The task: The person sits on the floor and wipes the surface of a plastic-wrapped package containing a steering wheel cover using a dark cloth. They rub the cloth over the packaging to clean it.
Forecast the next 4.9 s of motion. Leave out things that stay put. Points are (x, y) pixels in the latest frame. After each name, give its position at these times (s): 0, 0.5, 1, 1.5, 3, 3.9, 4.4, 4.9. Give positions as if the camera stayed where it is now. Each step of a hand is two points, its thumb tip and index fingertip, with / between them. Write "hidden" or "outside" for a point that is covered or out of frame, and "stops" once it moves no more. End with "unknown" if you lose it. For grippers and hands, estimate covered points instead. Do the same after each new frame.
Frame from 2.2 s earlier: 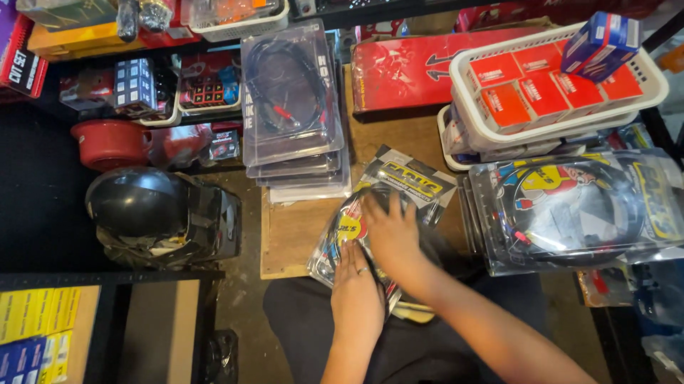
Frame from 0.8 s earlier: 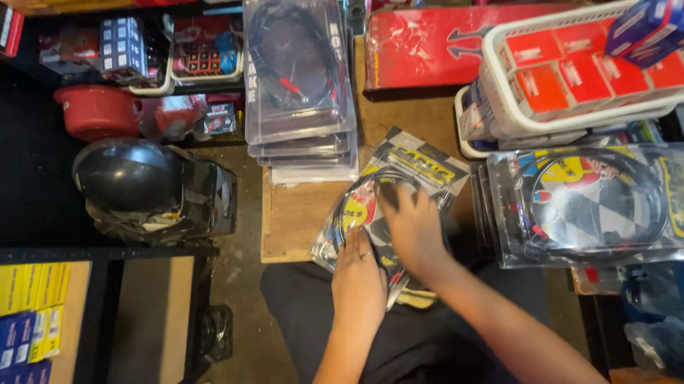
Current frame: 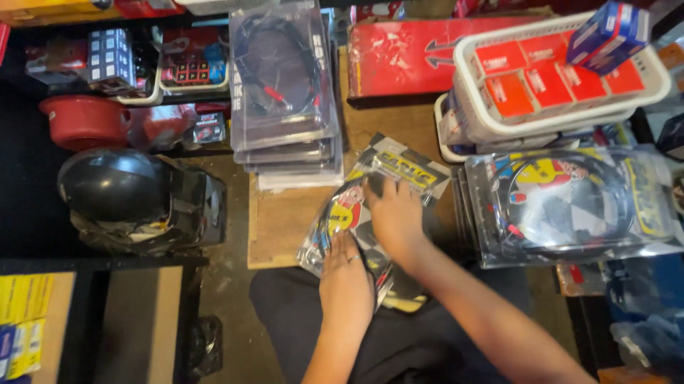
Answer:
dark cloth: (377, 186) (413, 265) (383, 180) (380, 176) (387, 199) (378, 222) (379, 253) (367, 229)
left hand: (359, 269)/(344, 233) (359, 269)/(344, 233) (357, 263)/(341, 233) (356, 263)/(339, 232) (353, 257)/(344, 229) (352, 264)/(346, 228) (363, 277)/(323, 227) (366, 296)/(315, 229)
right hand: (381, 214)/(367, 180) (392, 195)/(378, 162) (381, 197)/(370, 167) (383, 195)/(368, 165) (387, 218)/(369, 198) (386, 236)/(363, 222) (381, 270)/(361, 248) (370, 244)/(349, 230)

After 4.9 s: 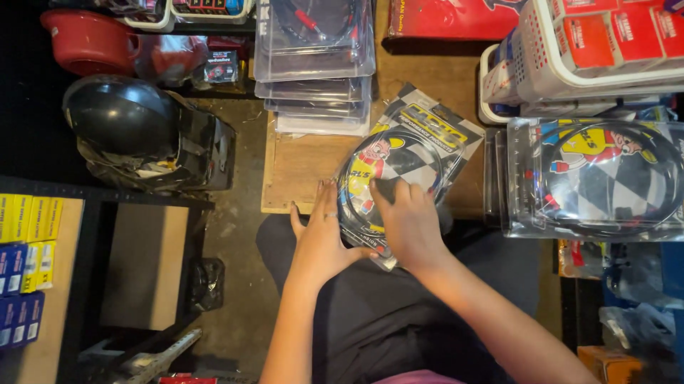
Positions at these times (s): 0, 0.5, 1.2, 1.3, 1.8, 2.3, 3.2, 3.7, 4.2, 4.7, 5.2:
dark cloth: (387, 191) (379, 191) (358, 214) (365, 203) (363, 220) (399, 216) (413, 203) (413, 176) (407, 164) (400, 158) (397, 162)
left hand: (378, 259)/(331, 184) (374, 260)/(329, 185) (359, 253)/(328, 186) (356, 251)/(328, 184) (355, 250)/(324, 185) (371, 254)/(327, 184) (369, 253)/(327, 182) (375, 256)/(328, 182) (371, 257)/(326, 182) (373, 251)/(325, 176) (374, 251)/(327, 177)
right hand: (389, 207)/(367, 190) (378, 222)/(365, 194) (367, 241)/(348, 213) (378, 220)/(353, 192) (380, 234)/(359, 209) (421, 223)/(393, 201) (430, 220)/(402, 197) (418, 200)/(400, 174) (408, 193)/(392, 166) (403, 190)/(384, 170) (406, 190)/(385, 168)

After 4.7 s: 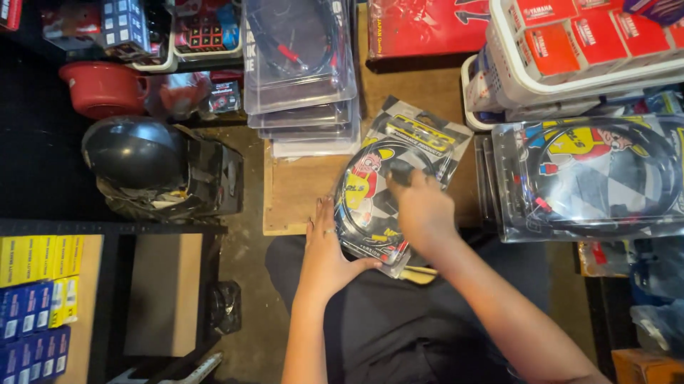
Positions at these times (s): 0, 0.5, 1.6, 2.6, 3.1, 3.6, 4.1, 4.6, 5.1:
dark cloth: (401, 174) (398, 178) (400, 197) (391, 171) (407, 168) (433, 245) (402, 241) (399, 221) (385, 236)
plastic package with checkered cartoon print: (395, 181) (398, 182) (395, 187) (388, 188) (386, 190) (389, 193) (389, 186) stops
right hand: (407, 204)/(387, 186) (410, 204)/(388, 184) (409, 213)/(390, 206) (397, 190)/(374, 182) (409, 176)/(394, 158) (443, 196)/(440, 162) (398, 269)/(397, 231) (404, 240)/(387, 225) (397, 252)/(375, 236)

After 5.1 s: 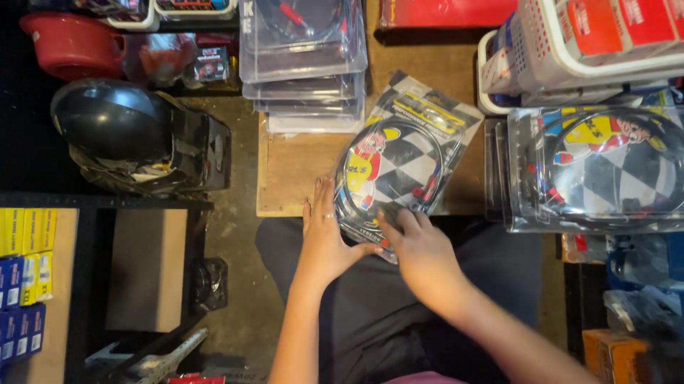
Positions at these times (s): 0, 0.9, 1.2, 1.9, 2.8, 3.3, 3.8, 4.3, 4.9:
dark cloth: (391, 218) (367, 212) (369, 207) (370, 210) (372, 192) (367, 193) (356, 202) (356, 184) (354, 186)
left hand: (381, 254)/(330, 180) (377, 254)/(331, 180) (379, 254)/(331, 181) (380, 253)/(331, 180) (381, 253)/(332, 180) (376, 254)/(331, 182) (370, 250)/(331, 183) stops
right hand: (403, 234)/(381, 217) (380, 253)/(360, 223) (381, 250)/(359, 216) (380, 252)/(362, 217) (383, 242)/(364, 203) (374, 232)/(361, 187) (361, 217)/(351, 193) (356, 202)/(354, 174) (356, 207)/(356, 177)

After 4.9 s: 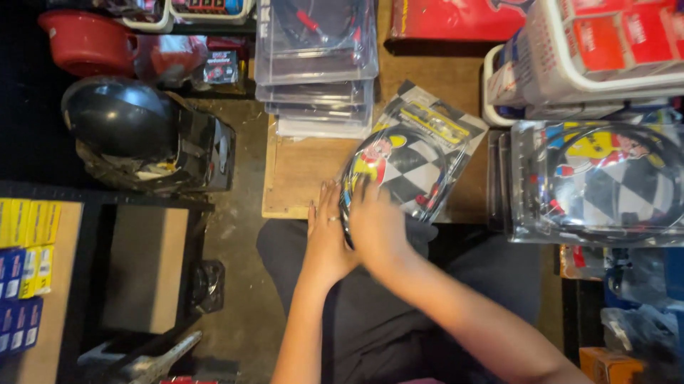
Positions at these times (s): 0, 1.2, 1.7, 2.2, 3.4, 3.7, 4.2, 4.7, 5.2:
dark cloth: (361, 189) (396, 255) (390, 248) (395, 258) (399, 250) (399, 251) (379, 198) (381, 187) (380, 185)
left hand: (371, 253)/(337, 187) (384, 262)/(336, 186) (383, 262)/(337, 186) (383, 261)/(335, 187) (384, 261)/(336, 186) (384, 260)/(337, 185) (384, 261)/(338, 185) (385, 260)/(338, 186) (377, 256)/(340, 185)
right hand: (363, 210)/(364, 180) (396, 202)/(383, 195) (387, 218)/(382, 218) (398, 207)/(384, 210) (408, 215)/(396, 212) (406, 216)/(389, 213) (384, 232)/(373, 208) (385, 213)/(373, 195) (382, 212)/(371, 191)

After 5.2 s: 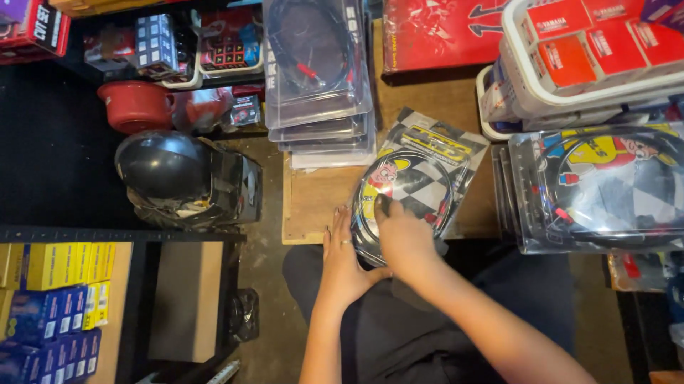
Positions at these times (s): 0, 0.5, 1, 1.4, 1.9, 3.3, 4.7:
dark cloth: (385, 206) (368, 218) (393, 278) (397, 271) (396, 267) (397, 267) (399, 259)
plastic package with checkered cartoon print: (411, 192) (408, 190) (407, 189) (402, 187) (397, 188) (394, 187) (401, 185)
right hand: (388, 231)/(377, 212) (386, 245)/(359, 223) (386, 241)/(359, 231) (390, 217)/(361, 214) (394, 216)/(361, 209) (387, 211)/(359, 210) (380, 204)/(354, 211)

